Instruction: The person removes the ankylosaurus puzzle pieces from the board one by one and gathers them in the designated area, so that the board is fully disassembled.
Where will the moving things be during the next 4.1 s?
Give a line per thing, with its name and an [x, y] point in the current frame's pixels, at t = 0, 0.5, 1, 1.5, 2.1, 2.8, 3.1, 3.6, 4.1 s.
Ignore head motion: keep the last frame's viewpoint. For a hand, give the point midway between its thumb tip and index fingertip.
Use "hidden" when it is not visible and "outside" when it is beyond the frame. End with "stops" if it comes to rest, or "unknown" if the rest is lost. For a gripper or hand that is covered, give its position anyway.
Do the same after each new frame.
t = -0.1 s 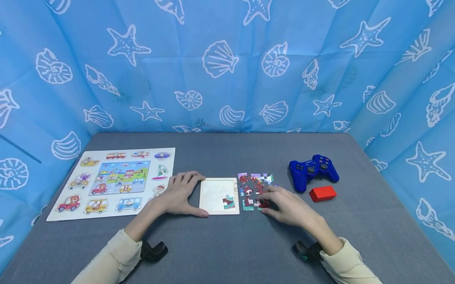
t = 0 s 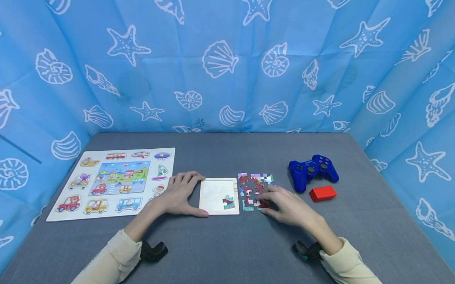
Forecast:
right hand: [263, 206] [253, 203] [231, 204] [225, 208] [227, 211] [228, 210] [229, 212] [232, 211] [231, 208]

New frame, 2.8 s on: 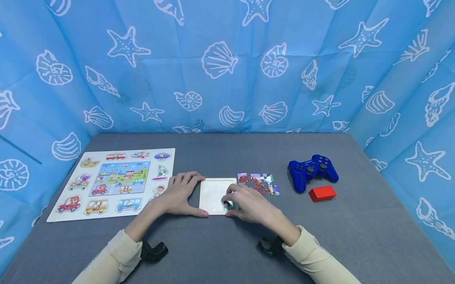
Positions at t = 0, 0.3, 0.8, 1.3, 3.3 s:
teal and red corner puzzle piece: [228, 204] [228, 205] [228, 205] [230, 204] [277, 204]
right hand: [228, 210] [229, 212] [232, 212] [231, 208] [278, 206]

